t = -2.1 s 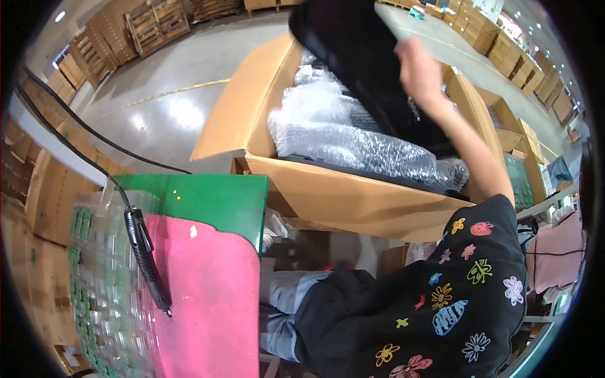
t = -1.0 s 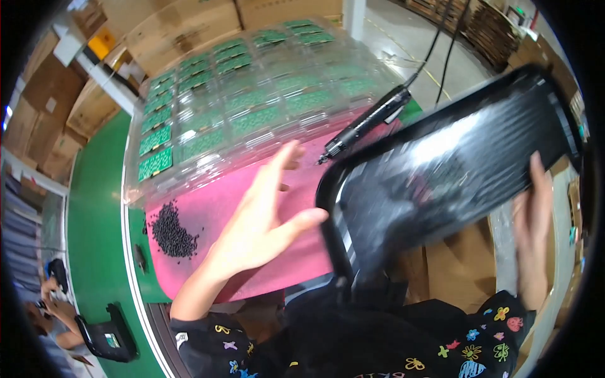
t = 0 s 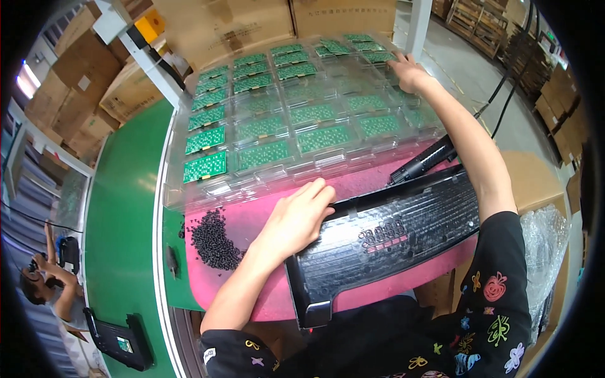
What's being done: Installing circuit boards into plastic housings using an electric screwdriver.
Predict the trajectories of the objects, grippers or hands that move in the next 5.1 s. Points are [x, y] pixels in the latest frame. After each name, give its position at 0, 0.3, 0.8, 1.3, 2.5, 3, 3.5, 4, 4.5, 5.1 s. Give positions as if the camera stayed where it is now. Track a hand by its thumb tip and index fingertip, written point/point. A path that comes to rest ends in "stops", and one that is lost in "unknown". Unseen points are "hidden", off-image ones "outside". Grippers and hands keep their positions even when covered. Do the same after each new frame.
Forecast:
green circuit board: [379, 57] [373, 47] [369, 192] [386, 220] [378, 238] stops
black electric screwdriver: [425, 159] [425, 159] [425, 159] [425, 159] [425, 159] [429, 156] [417, 139] [430, 190] [434, 185] [433, 204]
left hand: [330, 210]/[327, 200] [330, 210]/[326, 200] [338, 210]/[338, 170] [356, 240]/[357, 202] [354, 261]/[357, 225] [362, 253]/[361, 207] [341, 224]/[350, 209] [364, 247]/[365, 233] [351, 236]/[355, 227] [359, 236]/[358, 225]
right hand: [408, 80]/[390, 62] [405, 67]/[387, 48] [387, 182]/[380, 176] [420, 229]/[416, 185] [410, 242]/[405, 211] [461, 145]/[458, 122] [426, 104]/[410, 97] [486, 148]/[459, 146] [473, 179]/[445, 164] [505, 201]/[492, 168]

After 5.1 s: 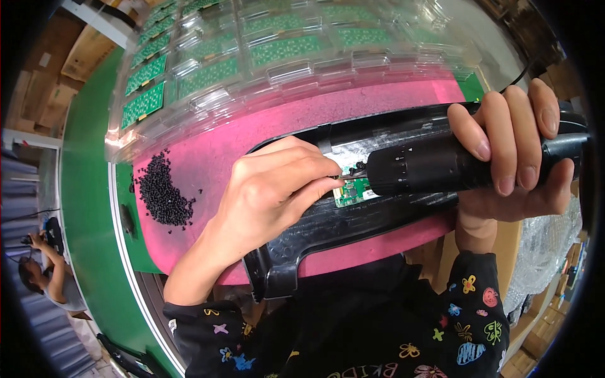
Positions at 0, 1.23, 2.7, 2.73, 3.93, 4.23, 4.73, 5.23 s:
black electric screwdriver: [468, 159] [466, 160] [495, 120] [493, 118] [413, 190] [409, 172] [400, 140] [405, 153]
left hand: [335, 183]/[332, 168] [342, 196]/[336, 180] [329, 201]/[326, 191] [329, 200]/[325, 190] [329, 172]/[333, 161] [319, 158]/[320, 153] [320, 154]/[312, 151] [320, 177]/[316, 162]
right hand: [563, 184]/[547, 123] [546, 161]/[526, 125] [500, 105]/[470, 84] [494, 102]/[466, 83] [562, 254]/[527, 131] [506, 216]/[433, 110] [418, 159]/[376, 108] [411, 170]/[376, 111]

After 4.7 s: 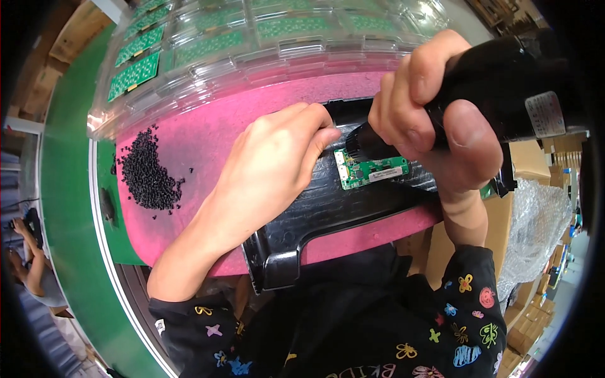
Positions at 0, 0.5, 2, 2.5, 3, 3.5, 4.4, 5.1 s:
black plastic housing: [367, 178] [367, 178] [367, 178] [367, 178] [367, 178] [367, 178] [367, 178] [380, 151]
black electric screwdriver: [463, 102] [463, 112] [466, 162] [483, 164] [504, 153] [498, 147] [473, 97] [431, 71]
left hand: [330, 133]/[321, 130] [326, 157]/[322, 142] [338, 177]/[332, 163] [353, 190]/[344, 174] [331, 194]/[348, 144] [327, 190]/[346, 149] [281, 99]/[270, 75] [293, 120]/[289, 99]
right hand: [476, 122]/[422, 77] [471, 130]/[420, 81] [526, 213]/[491, 137] [554, 213]/[547, 152] [548, 173]/[518, 115] [538, 163]/[507, 115] [496, 57]/[477, 53] unknown

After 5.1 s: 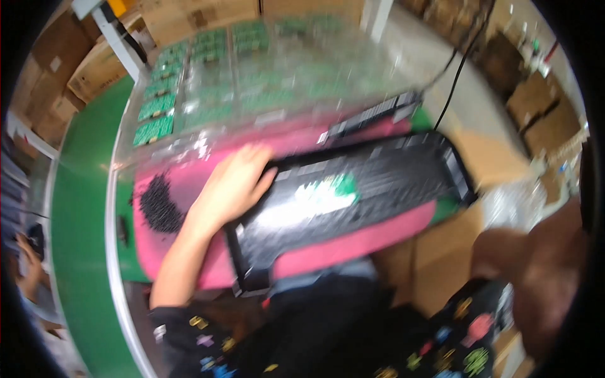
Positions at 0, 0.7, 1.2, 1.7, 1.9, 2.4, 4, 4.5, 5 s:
black plastic housing: [342, 194] [348, 194] [302, 220] [64, 138] [78, 194] [83, 233] [72, 305] stops
green circuit board: [328, 192] [328, 192] [328, 192] [79, 173] [74, 200] [84, 237] [74, 309] stops
left hand: [273, 176]/[270, 161] [273, 180]/[272, 168] [265, 187]/[257, 182] [92, 250]/[85, 239] [81, 235]/[80, 227] [71, 249]/[69, 243] outside/[432, 377] [442, 302]/[476, 262] [341, 153]/[343, 134]

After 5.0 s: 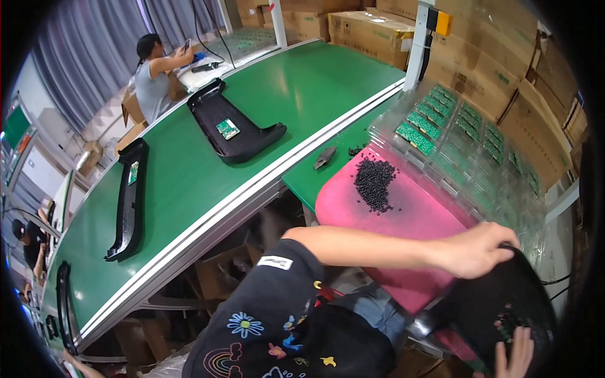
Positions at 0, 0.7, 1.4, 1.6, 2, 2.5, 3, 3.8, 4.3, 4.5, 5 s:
black plastic housing: [496, 317] [447, 290] [444, 286] [443, 285] [441, 284] [443, 281] [450, 286] [447, 290] stops
green circuit board: [492, 161] [492, 161] [492, 161] [467, 128] [465, 127] [465, 129] [466, 124] [481, 145] [487, 247] [481, 266] [449, 285]
left hand: [507, 257]/[511, 250] [450, 245]/[449, 234] [451, 243]/[448, 235] [450, 241]/[446, 234] [450, 241]/[447, 234] [451, 239]/[447, 231] [451, 238]/[447, 231] [456, 221]/[469, 208] [455, 248]/[481, 219] [452, 269]/[480, 240] [423, 278]/[449, 264]
right hand: [484, 363]/[496, 338] [497, 218]/[499, 199] [477, 149]/[478, 145] [470, 145]/[472, 139] [467, 144]/[475, 132] [474, 148]/[477, 134] [466, 141]/[475, 127] [486, 152]/[488, 144] [484, 277]/[508, 243] [478, 297]/[504, 268] [453, 308]/[472, 284]

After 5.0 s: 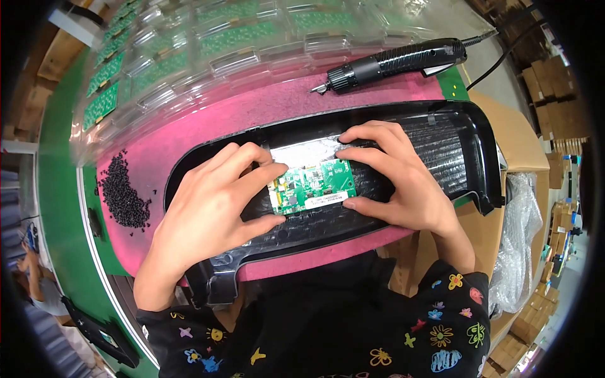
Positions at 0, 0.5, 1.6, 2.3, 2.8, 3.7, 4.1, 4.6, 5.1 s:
black electric screwdriver: [397, 63] [397, 63] [413, 41] [383, 187] [432, 211] [394, 245] [399, 268] [406, 214] [399, 231]
green circuit board: [313, 187] [312, 187] [308, 176] stops
left hand: [268, 220]/[280, 170] [272, 219]/[277, 165] [208, 173]/[199, 162] [254, 213]/[240, 187] [222, 190]/[210, 183] [240, 220]/[233, 209] [232, 257]/[232, 225] [261, 221]/[249, 201] [242, 210]/[243, 195]
right hand: [355, 198]/[347, 155] [362, 197]/[349, 144] outside [551, 293]/[478, 147] [562, 271]/[537, 164] [519, 359]/[529, 263] [516, 366]/[524, 268] [536, 275]/[508, 196] [540, 299]/[516, 222]

